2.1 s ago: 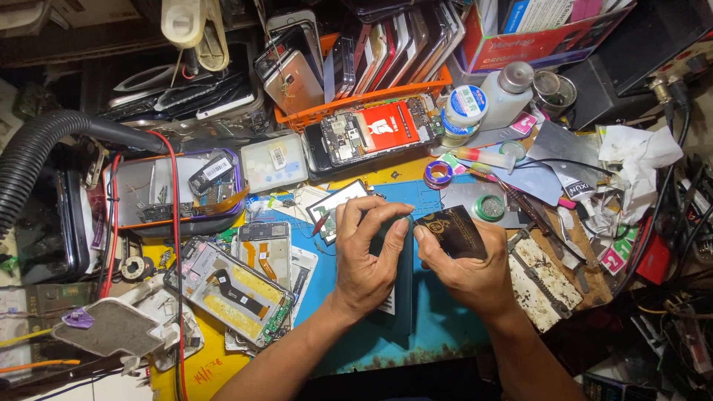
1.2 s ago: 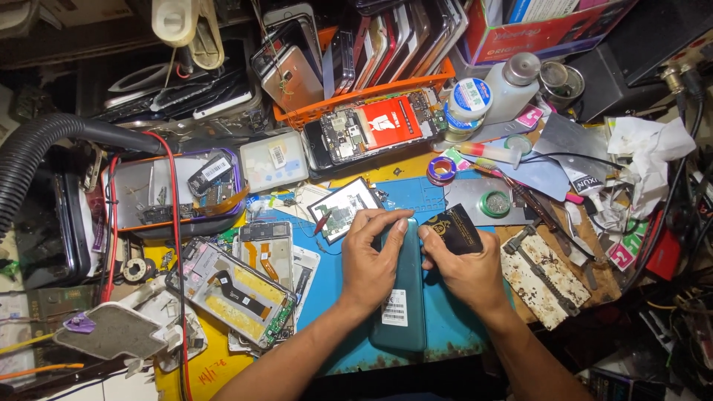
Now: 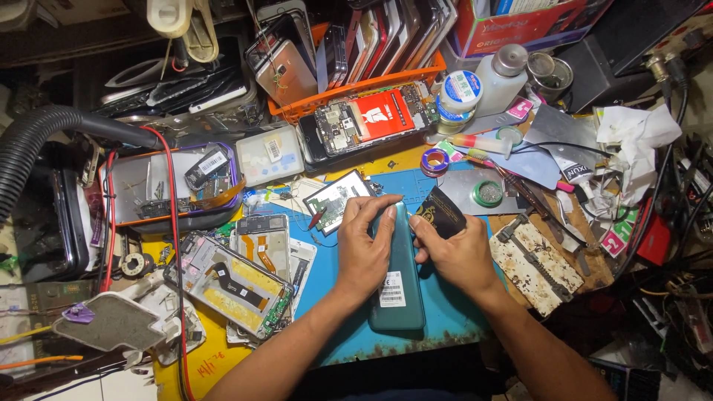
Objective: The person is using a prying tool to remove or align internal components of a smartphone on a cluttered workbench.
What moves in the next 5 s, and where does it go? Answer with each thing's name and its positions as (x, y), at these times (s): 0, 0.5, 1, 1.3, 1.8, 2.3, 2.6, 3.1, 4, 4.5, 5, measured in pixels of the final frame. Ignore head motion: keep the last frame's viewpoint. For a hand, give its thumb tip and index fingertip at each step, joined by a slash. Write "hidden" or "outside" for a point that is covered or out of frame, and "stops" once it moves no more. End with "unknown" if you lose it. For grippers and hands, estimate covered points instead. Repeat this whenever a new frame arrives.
black prying card with gold print: (440, 214) (437, 203) (431, 186) (442, 202) (450, 267) (439, 221) (435, 208) (430, 187) (449, 227) (445, 249) (438, 185)
right hand: (413, 220)/(417, 251) (412, 209)/(413, 237) (409, 198)/(416, 225) (413, 212)/(418, 239) (422, 277)/(424, 293) (416, 229)/(422, 262) (413, 217)/(419, 249) (410, 193)/(416, 227) (422, 234)/(429, 270) (421, 259)/(428, 283) (416, 193)/(422, 227)

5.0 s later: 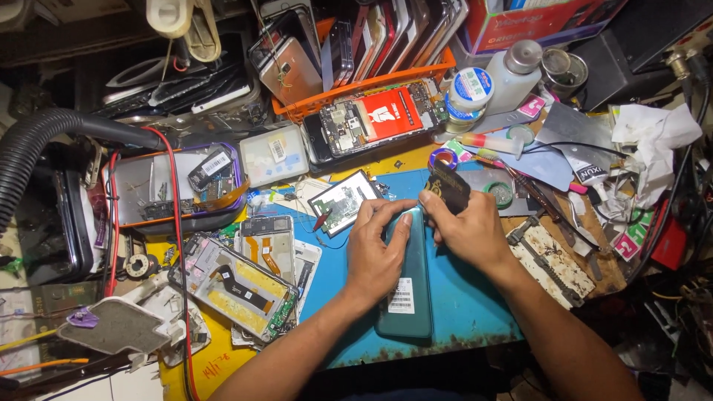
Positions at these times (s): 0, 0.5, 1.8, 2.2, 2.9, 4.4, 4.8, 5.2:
teal smartphone: (404, 273) (405, 271) (405, 275) (404, 273) (424, 267) (416, 268) (407, 272) (400, 263)
black prying card with gold print: (447, 187) (455, 238) (449, 208) (460, 310) (486, 229) (489, 233) (469, 244) (453, 291)
left hand: (405, 213)/(414, 198) (409, 215)/(411, 199) (407, 216)/(411, 202) (427, 229)/(407, 205) (445, 251)/(434, 208) (440, 255)/(416, 217) (421, 234)/(412, 204) (427, 234)/(403, 198)
right hand: (424, 195)/(430, 230) (427, 248)/(437, 284) (421, 214)/(430, 251) (431, 316)/(445, 337) (453, 221)/(466, 263) (451, 229)/(467, 257) (435, 243)/(447, 269) (423, 292)/(444, 313)

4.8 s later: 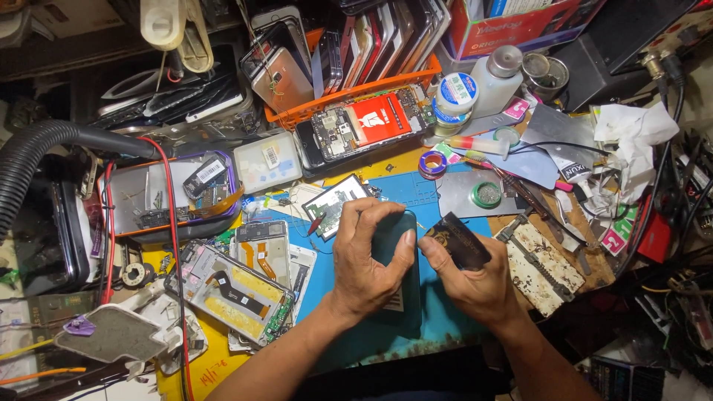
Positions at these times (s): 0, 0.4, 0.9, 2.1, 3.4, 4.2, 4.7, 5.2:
black prying card with gold print: (457, 242) (444, 289) (477, 261) (460, 239) (464, 248) (470, 225) stops
left hand: (409, 233)/(399, 205) (416, 233)/(391, 199) (410, 232)/(390, 199) (418, 244)/(399, 206) (418, 263)/(408, 218) (415, 250)/(410, 217) (412, 247)/(410, 216) (409, 245)/(406, 216)
right hand: (424, 242)/(436, 267) (415, 291)/(436, 311) (469, 269)/(462, 277) (424, 245)/(435, 247) (432, 250)/(438, 260) (432, 223)/(433, 228) stops

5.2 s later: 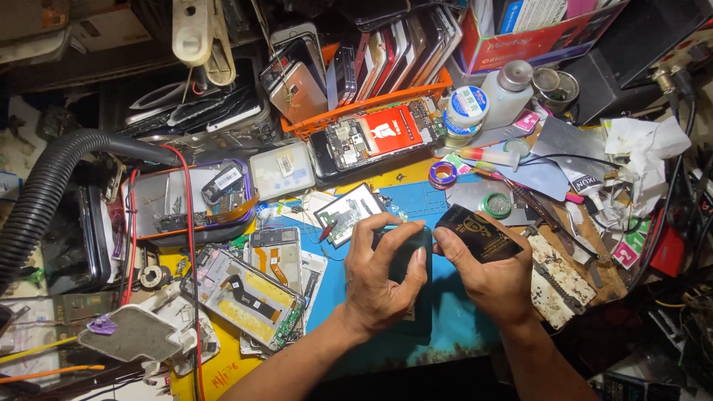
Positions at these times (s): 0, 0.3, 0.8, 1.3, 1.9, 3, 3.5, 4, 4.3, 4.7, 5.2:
teal smartphone: (405, 275) (405, 276) (404, 271) (405, 274) (414, 269) (431, 277) (422, 267) (402, 275) (388, 261) (388, 264) (419, 268)
black prying card with gold print: (477, 234) (471, 244) (459, 296) (466, 285) (487, 238) (474, 251) (491, 254) (466, 250) (445, 293) (465, 313) (501, 283)
left hand: (418, 253)/(416, 224) (417, 251)/(413, 221) (422, 246)/(404, 215) (429, 255)/(396, 217) (450, 269)/(400, 207) (454, 299)/(430, 236) (451, 272)/(421, 202) (412, 255)/(402, 227) (410, 236)/(380, 211) (385, 223)/(358, 210) (384, 247)/(379, 235)
right hand: (439, 232)/(442, 235) (436, 238)/(440, 242) (431, 297)/(441, 311) (438, 285)/(443, 294) (454, 238)/(464, 252) (446, 249)/(446, 260) (458, 251)/(467, 238) (429, 244)/(436, 247) (416, 289)/(422, 293) (438, 313)/(438, 293) (479, 284)/(477, 269)

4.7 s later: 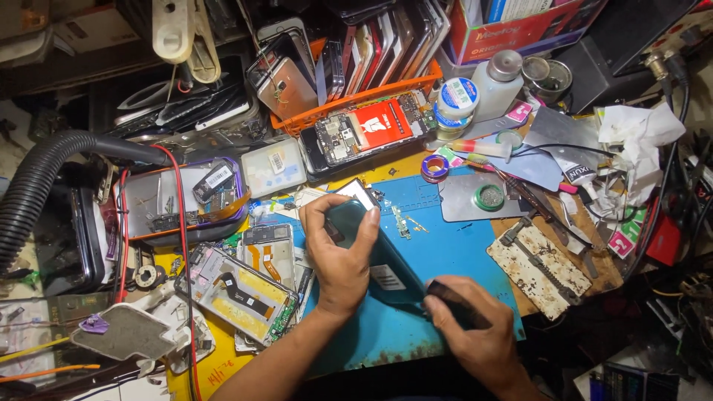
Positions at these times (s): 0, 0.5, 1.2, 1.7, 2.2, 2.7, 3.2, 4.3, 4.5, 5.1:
teal smartphone: (378, 256) (409, 260) (402, 250) (402, 253) (427, 253) (408, 252) (392, 250) stops
black prying card with gold print: (457, 304) (492, 273) (478, 275) (468, 275) (518, 247) (460, 231) (452, 251) (451, 269) (442, 272) (445, 294)
left hand: (373, 215)/(346, 203) (374, 240)/(369, 228) (440, 260)/(441, 247) (449, 264)/(433, 248) (423, 233)/(394, 227) (417, 231)/(403, 223) (415, 228)/(382, 219) (370, 222)/(364, 213) (370, 221)/(363, 213) (371, 230)/(370, 218)
right hand: (430, 305)/(431, 285) (470, 275)/(468, 260) (454, 279)/(462, 273) (455, 283)/(463, 278) (475, 245)/(484, 231) (421, 233)/(427, 220) (420, 253)/(420, 245) (420, 267)/(423, 260) (412, 269)/(416, 265) (422, 287)/(426, 288)

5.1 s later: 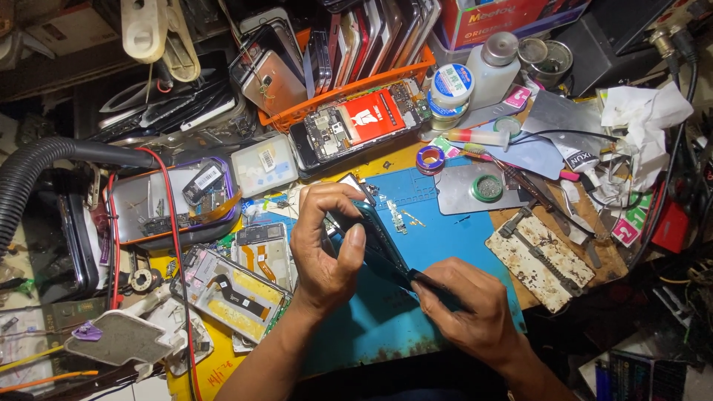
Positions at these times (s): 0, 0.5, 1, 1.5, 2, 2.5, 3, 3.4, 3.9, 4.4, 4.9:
teal smartphone: (375, 247) (373, 241) (373, 244) (371, 241) (370, 239) (378, 236) (385, 240) (380, 240) (384, 242) (386, 245) (391, 251)
black prying card with gold print: (439, 291) (427, 279) (438, 302) (427, 285) (426, 283) (426, 285) (449, 295) (434, 290) (454, 299) (441, 301) (443, 293)
left hand: (356, 230)/(356, 217) (350, 230)/(355, 213) (340, 233)/(350, 210) (333, 232)/(348, 206) (334, 233)/(350, 208) (350, 234)/(362, 209) (360, 240)/(375, 213) (360, 240)/(375, 213) (363, 236)/(374, 218) (369, 241)/(374, 224) (379, 242)/(384, 228)
right hand: (415, 284)/(419, 285) (405, 279)/(408, 274) (415, 295)/(418, 288) (408, 283)/(411, 279) (406, 282)/(411, 276) (406, 284)/(412, 281) (432, 296)/(433, 294) (415, 289)/(419, 290) (435, 298)/(437, 295) (422, 296)/(424, 300) (422, 289)/(425, 288)

